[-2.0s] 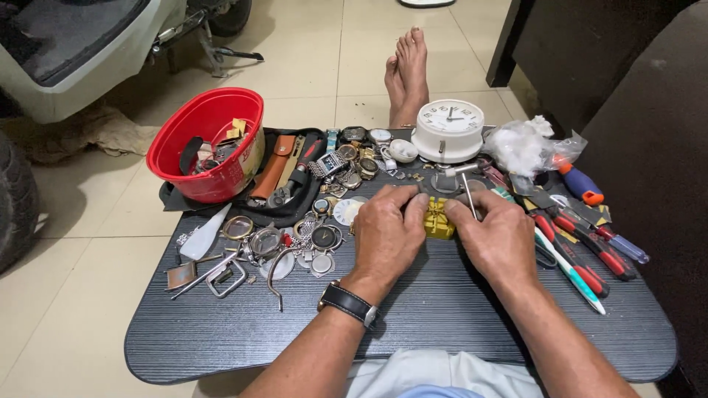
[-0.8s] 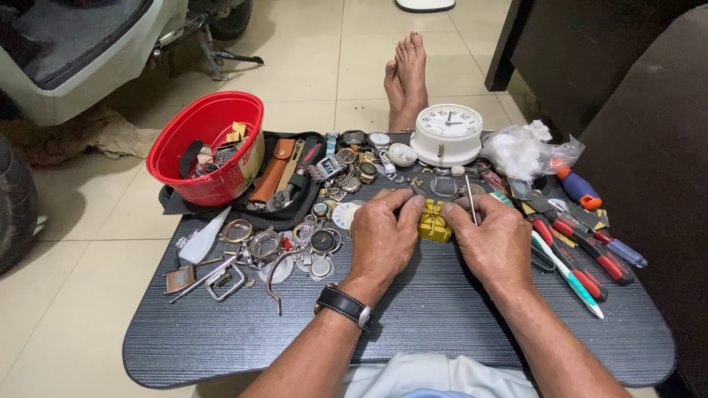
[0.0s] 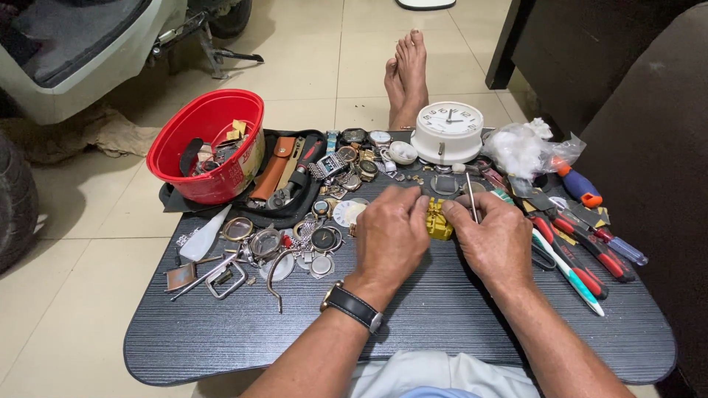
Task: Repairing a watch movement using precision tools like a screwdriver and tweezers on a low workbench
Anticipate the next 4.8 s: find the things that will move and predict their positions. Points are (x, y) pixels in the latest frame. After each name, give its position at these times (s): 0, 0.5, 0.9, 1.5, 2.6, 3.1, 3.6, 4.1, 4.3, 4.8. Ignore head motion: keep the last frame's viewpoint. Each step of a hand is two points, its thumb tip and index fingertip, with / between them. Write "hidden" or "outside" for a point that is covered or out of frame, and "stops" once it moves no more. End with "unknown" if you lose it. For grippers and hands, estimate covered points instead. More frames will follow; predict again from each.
small watchmaker's hammer: (472, 203) (469, 177) (468, 178) (460, 187) (467, 187) (458, 192) (473, 196) (467, 193) (462, 189) (480, 184)
left hand: (420, 196)/(424, 193) (430, 195)/(429, 190) (429, 202)/(428, 204) (431, 206)/(429, 210) (427, 204)/(431, 200) (429, 210)/(434, 204) (426, 207)/(435, 201) (415, 205)/(421, 204) (408, 202)/(417, 201) (421, 204)/(419, 197)
right hand: (447, 201)/(456, 200) (475, 189)/(467, 178) (467, 196)/(474, 218) (466, 201)/(466, 218) (465, 196)/(466, 189) (436, 194)/(442, 186) (451, 195)/(455, 200) (448, 197)/(450, 195) (450, 197)/(448, 197) (464, 191)/(458, 194)

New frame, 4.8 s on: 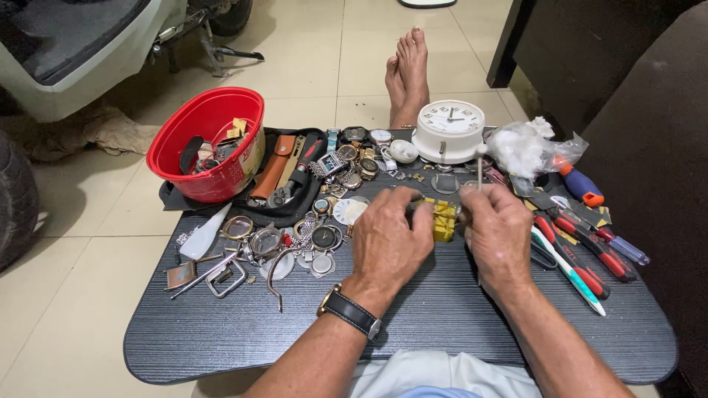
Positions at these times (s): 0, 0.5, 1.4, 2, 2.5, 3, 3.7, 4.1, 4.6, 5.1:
small watchmaker's hammer: (480, 182) (493, 195) (480, 199) (487, 199) (517, 200) (481, 208) (473, 205) (468, 204) (472, 202) (465, 204)
left hand: (421, 202)/(419, 196) (417, 205)/(421, 194) (423, 209)/(427, 204) (420, 208)/(427, 203) (429, 210)/(427, 204) (426, 212)/(431, 204) (422, 211)/(427, 205) (421, 210)/(427, 204) (425, 211)/(430, 205) (418, 206)/(423, 207)
right hand: (464, 189)/(458, 193) (463, 194)/(469, 193) (451, 199)/(458, 196) (459, 200)/(467, 199) (491, 204)/(494, 202) (458, 218)/(463, 215) (445, 215)/(453, 212) (451, 215)/(453, 214) (462, 215)/(458, 213) (455, 217)/(454, 213)

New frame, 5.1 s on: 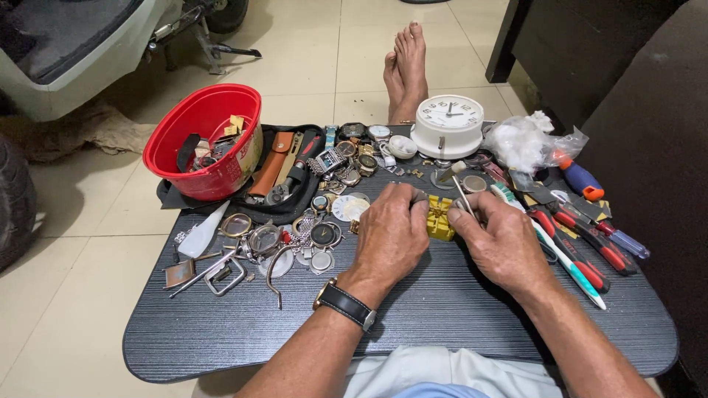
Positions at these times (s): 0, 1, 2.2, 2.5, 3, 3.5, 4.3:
small watchmaker's hammer: (465, 199) (470, 196) (474, 197) (468, 197) (467, 199) (470, 197) (480, 196)
yellow watch band holder block: (439, 218) (446, 220) (447, 222) (447, 223) (445, 226) (444, 226) (452, 225)
gold metal watch band: (438, 212) (445, 214) (446, 215) (446, 218) (444, 220) (444, 218) (452, 218)
left hand: (417, 201)/(423, 202) (426, 211)/(431, 202) (429, 207)/(434, 203) (429, 205)/(431, 204) (429, 204)/(428, 204) (433, 229)/(436, 201) (435, 215)/(438, 209)
right hand: (454, 213)/(454, 208) (460, 212)/(460, 211) (462, 207)/(462, 214) (460, 207)/(460, 219) (461, 210)/(462, 223) (463, 207)/(465, 223) (470, 203)/(470, 216)

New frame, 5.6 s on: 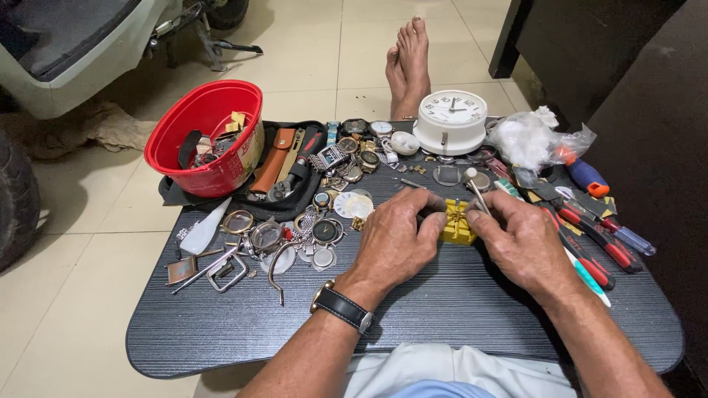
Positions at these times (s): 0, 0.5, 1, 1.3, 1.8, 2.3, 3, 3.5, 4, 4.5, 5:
small watchmaker's hammer: (482, 202) (490, 199) (493, 204) (487, 208) (482, 202) (466, 193) stops
yellow watch band holder block: (457, 222) (461, 223) (465, 235) (459, 229) (451, 220) (443, 211) (442, 211) (441, 211) stops
gold metal watch band: (457, 214) (460, 214) (362, 225) (366, 226) (449, 213) (442, 205) (441, 205) (440, 205) (440, 205) (434, 203) (432, 202)
thin metal pin punch: (410, 184) (410, 184) (410, 184) (410, 184) (422, 187) (412, 178) (418, 175) (418, 175) (418, 172) (408, 169) (404, 169)
left hand: (440, 216)/(444, 204) (438, 213)/(445, 206) (464, 203)/(458, 207) (472, 206)/(468, 209) (405, 177)/(407, 175) (418, 178)/(416, 174) (429, 173)/(426, 177) (429, 174)/(426, 177) (426, 170)/(425, 175) (419, 170)/(417, 171) (417, 171)/(414, 174)
right hand: (472, 214)/(468, 209) (484, 217)/(476, 212) (462, 212)/(475, 202) (459, 213)/(468, 217) (466, 215)/(465, 206) (455, 204)/(451, 195) (455, 201)/(452, 193) (455, 201)/(453, 194) (454, 202)/(452, 195) (443, 194)/(453, 195) (444, 195)/(451, 195)

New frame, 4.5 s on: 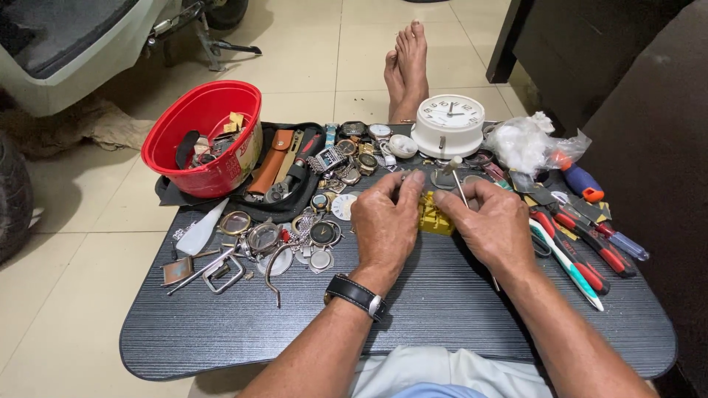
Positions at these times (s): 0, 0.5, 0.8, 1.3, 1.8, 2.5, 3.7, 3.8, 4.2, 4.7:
small watchmaker's hammer: (464, 197) (462, 197) (466, 194) (465, 194) (462, 193) (461, 197) (467, 204) (468, 203) (463, 203) (481, 197)
left hand: (417, 174)/(415, 175) (414, 174)/(412, 178) (402, 168)/(405, 174) (411, 172)/(412, 174) (420, 174)/(419, 176) (408, 182)/(419, 170) (417, 204)/(421, 199) (421, 206)/(421, 202) (421, 195)/(420, 192) (426, 206)/(439, 182)
right hand: (441, 198)/(450, 199) (441, 198)/(448, 199) (448, 203)/(450, 199) (442, 200)/(450, 198) (448, 206)/(449, 200) (450, 212)/(449, 203) (454, 221)/(453, 205) (455, 221)/(455, 208) (444, 216)/(448, 204) (449, 197)/(451, 196)

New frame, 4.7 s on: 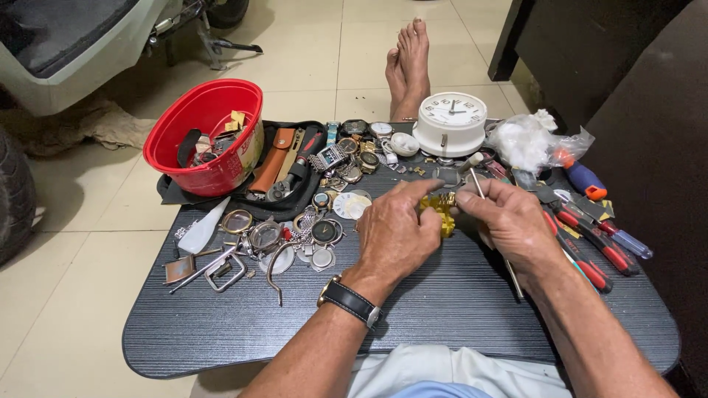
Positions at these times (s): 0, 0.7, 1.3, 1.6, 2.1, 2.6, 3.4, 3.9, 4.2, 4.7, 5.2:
yellow watch band holder block: (441, 218) (451, 225) (451, 225) (451, 225) (451, 225) (456, 225) (448, 222) (453, 223) (449, 223) stops
gold metal watch band: (445, 200) (454, 201) (453, 198) (448, 201) (448, 207) (457, 212) (449, 211) (456, 212) (447, 215) (442, 207) (440, 206)
left hand: (426, 204)/(439, 180) (449, 216)/(448, 198) (437, 205)/(436, 206) (428, 201)/(431, 209) (448, 219)/(441, 206) (443, 216)/(444, 210) (432, 211)/(434, 208) stops
right hand: (450, 195)/(451, 194) (459, 194)/(455, 188) (443, 203)/(446, 188) (455, 209)/(456, 203) (462, 211)/(459, 203) (477, 217)/(464, 199) (458, 220)/(462, 206) (486, 215)/(475, 200) (462, 210)/(464, 204) (443, 209)/(463, 211) (444, 206)/(461, 208)

